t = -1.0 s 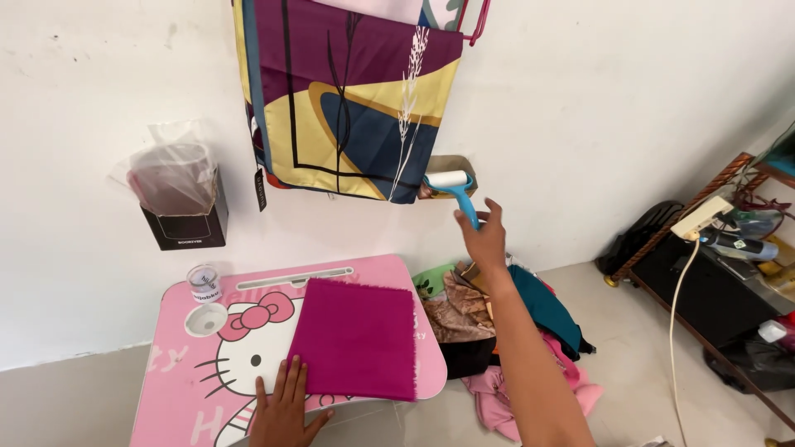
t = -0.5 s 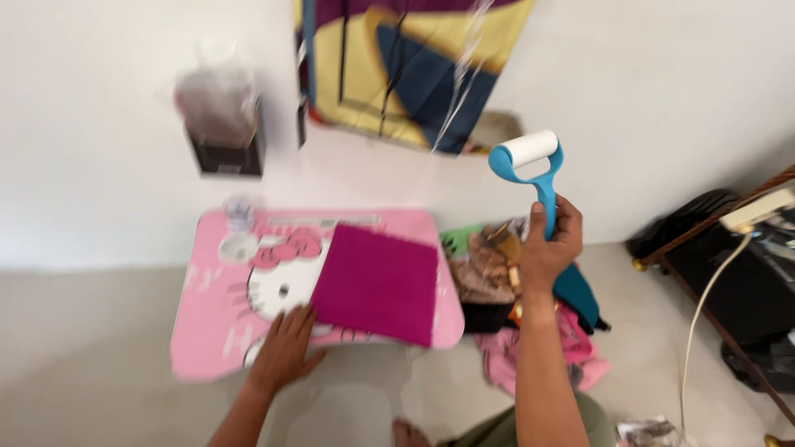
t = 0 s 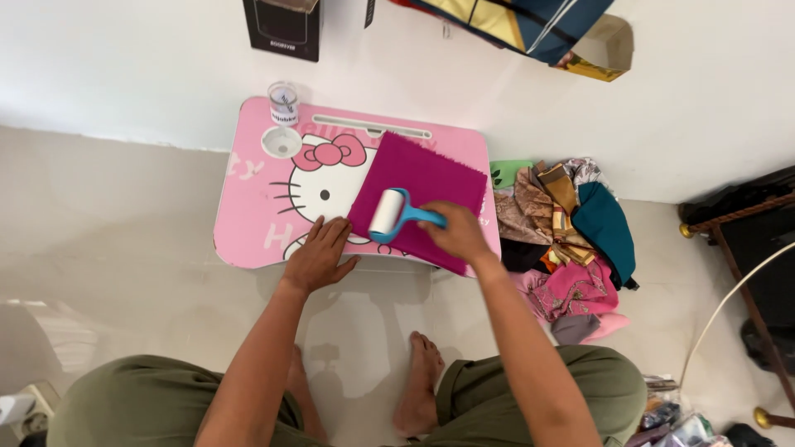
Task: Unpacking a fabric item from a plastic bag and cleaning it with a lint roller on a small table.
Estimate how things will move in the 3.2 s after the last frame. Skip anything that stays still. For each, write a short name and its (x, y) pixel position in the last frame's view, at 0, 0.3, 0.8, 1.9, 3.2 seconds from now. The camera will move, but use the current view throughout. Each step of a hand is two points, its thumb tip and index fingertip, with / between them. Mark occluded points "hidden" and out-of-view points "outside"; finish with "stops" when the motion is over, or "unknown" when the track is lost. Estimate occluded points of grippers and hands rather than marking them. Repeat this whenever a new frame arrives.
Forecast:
blue lint roller with white roll: (399, 215) (484, 254) (379, 188) (463, 167) (385, 185)
left hand: (360, 259)/(352, 225) (362, 258)/(352, 226) (362, 259)/(354, 226) (381, 275)/(375, 250) (341, 221)/(344, 210)
right hand: (423, 225)/(422, 209) (508, 263)/(505, 246) (405, 194)/(402, 178) (471, 180)/(478, 170) (378, 204)/(389, 197)

